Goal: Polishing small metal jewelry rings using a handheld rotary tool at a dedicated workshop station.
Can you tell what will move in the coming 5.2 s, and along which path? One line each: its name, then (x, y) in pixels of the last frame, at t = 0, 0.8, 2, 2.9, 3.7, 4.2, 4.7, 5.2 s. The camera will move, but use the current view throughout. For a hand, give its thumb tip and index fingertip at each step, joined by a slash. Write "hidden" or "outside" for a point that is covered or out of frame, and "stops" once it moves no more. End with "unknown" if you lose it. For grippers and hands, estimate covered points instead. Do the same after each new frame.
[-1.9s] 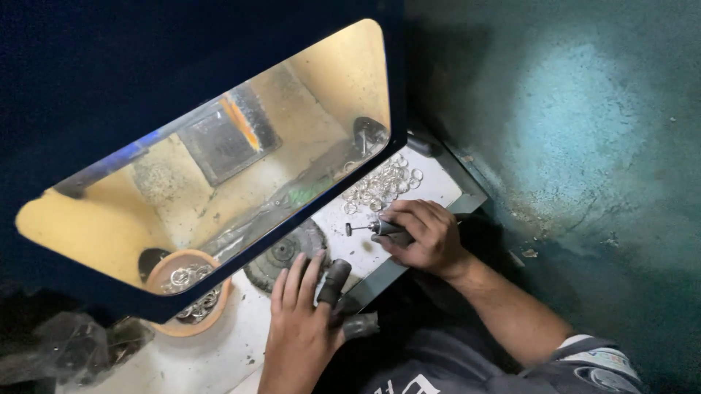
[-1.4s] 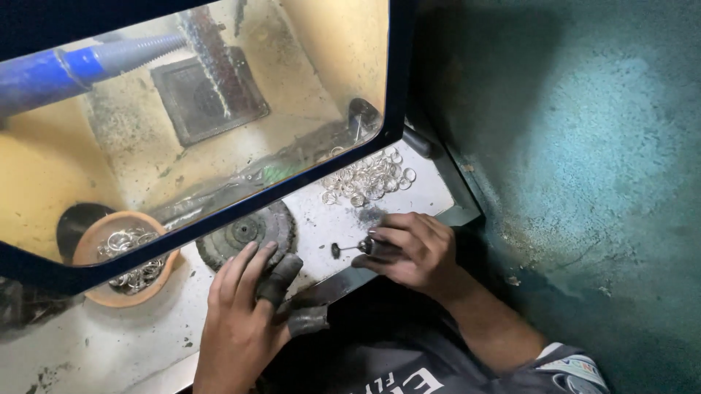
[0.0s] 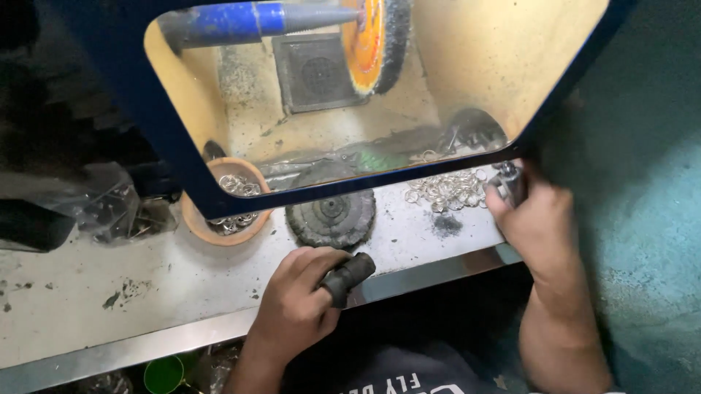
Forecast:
grey handheld rotary tool: (510, 185) (377, 209) (382, 203) (417, 191) (418, 211) (395, 229) stops
left hand: (334, 288)/(333, 280) (318, 271)/(317, 276) (327, 252)/(329, 247) (337, 246)/(335, 247) (345, 243)/(335, 243) (357, 246)/(331, 245) (334, 253)/(331, 249) (347, 243)/(332, 239)
right hand: (492, 189)/(508, 173) (366, 227)/(366, 191) (357, 234)/(381, 194) (407, 190)/(422, 178) (407, 218)/(418, 199) (379, 247)/(388, 217) stops

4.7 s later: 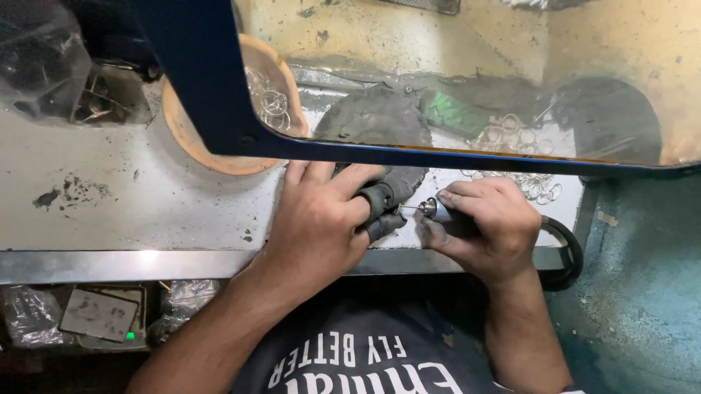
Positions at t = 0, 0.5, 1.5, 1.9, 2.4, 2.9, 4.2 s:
left hand: (364, 219)/(362, 214) (386, 215)/(369, 204) (405, 216)/(383, 200) (404, 213)/(381, 201) (397, 216)/(384, 200) (375, 217)/(359, 217) (394, 213)/(377, 204)

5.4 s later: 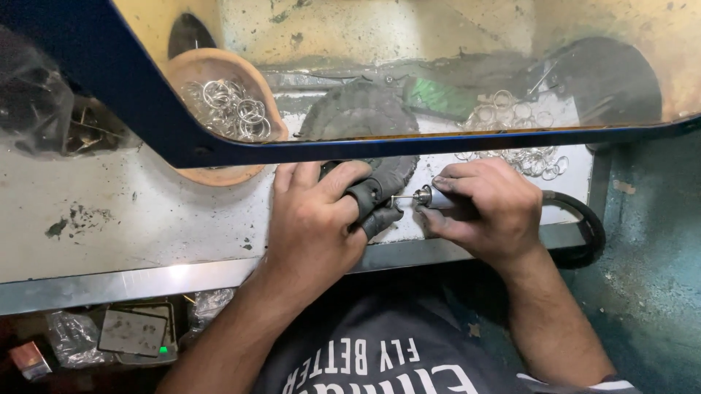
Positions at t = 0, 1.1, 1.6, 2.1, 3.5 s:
grey handheld rotary tool: (440, 198) (501, 193) (507, 187) (508, 191) (504, 197)
small silver ring: (393, 201) (393, 199) (396, 195) (368, 209) (372, 241)
left hand: (396, 204)/(376, 194) (371, 216)/(359, 203) (396, 217)/(362, 201) (383, 222)/(366, 195) (393, 259)/(369, 213)
right hand: (416, 210)/(441, 185) (478, 202)/(516, 185) (486, 187)/(518, 179) (494, 190)/(521, 178) (489, 192)/(512, 184)

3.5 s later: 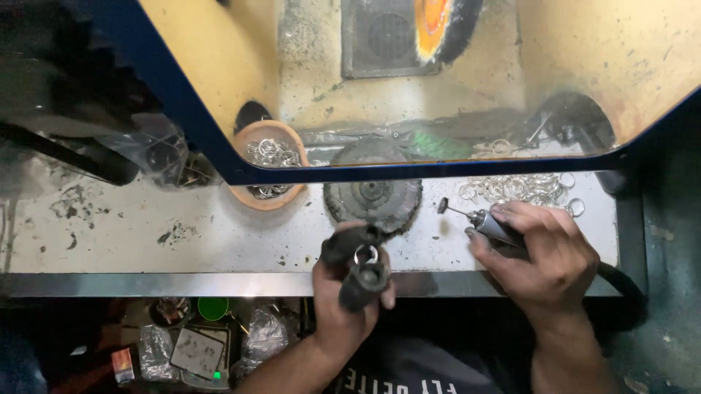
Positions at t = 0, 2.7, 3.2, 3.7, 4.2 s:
grey handheld rotary tool: (494, 228) (513, 245) (637, 266) (581, 212) (581, 188)
left hand: (380, 271)/(368, 234) (323, 344)/(339, 337) (393, 269)/(387, 229) (384, 260)/(403, 229) (388, 259)/(394, 231)
right hand: (480, 224)/(499, 216) (489, 253)/(518, 235) (591, 247)/(629, 248) (558, 211)/(583, 191) (577, 197)/(588, 186)

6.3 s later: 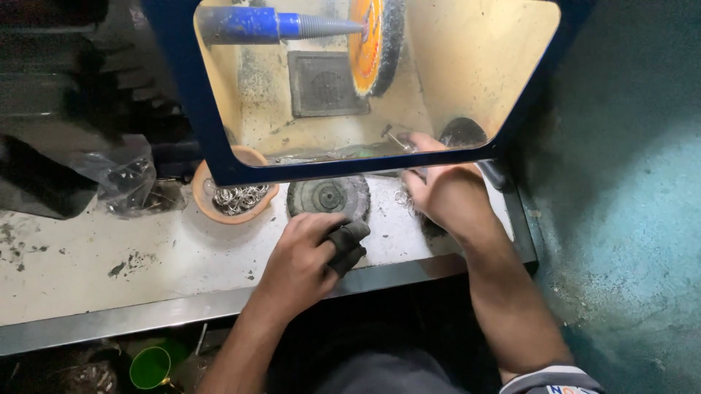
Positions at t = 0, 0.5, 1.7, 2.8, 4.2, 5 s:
grey handheld rotary tool: (416, 161) (401, 143) (408, 141) (347, 283) (348, 286) (312, 268)
left hand: (340, 253)/(344, 247) (364, 257)/(362, 234) (367, 266)/(361, 244) (370, 307)/(372, 283) (365, 310)/(356, 252) (334, 301)/(328, 259)
right hand: (398, 173)/(404, 139) (391, 155)/(389, 123) (392, 158)/(401, 124) (380, 222)/(382, 174) (397, 171)/(391, 146) (359, 302)/(346, 269)

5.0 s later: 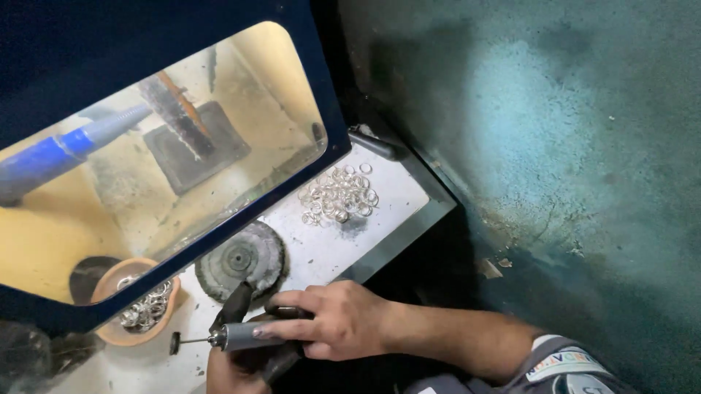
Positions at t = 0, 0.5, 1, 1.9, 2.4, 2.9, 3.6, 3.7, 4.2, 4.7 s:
grey handheld rotary tool: (250, 335) (376, 254) (387, 161) (394, 162) (350, 210) (284, 226) (294, 230) (304, 224) (314, 210) (320, 210)
small silver ring: (342, 217) (342, 217) (342, 217) (342, 217) (342, 217) (287, 268) (294, 275) stops
left hand: (293, 347)/(274, 308) (289, 325)/(275, 294) (297, 329)/(296, 301) (291, 320)/(276, 295) (291, 321)/(270, 303) (287, 306)/(247, 275) (284, 289)/(270, 288) (279, 292)/(268, 291) (284, 287)/(268, 286) (289, 287)/(261, 279)
right hand: (307, 342)/(265, 330) (374, 257)/(370, 236) (380, 173)/(389, 149) (387, 174)/(395, 142) (330, 250)/(345, 200) (283, 269)/(295, 226) (295, 252)/(293, 210) (300, 237)/(301, 204) (315, 221)/(316, 200) (321, 222)/(319, 200)

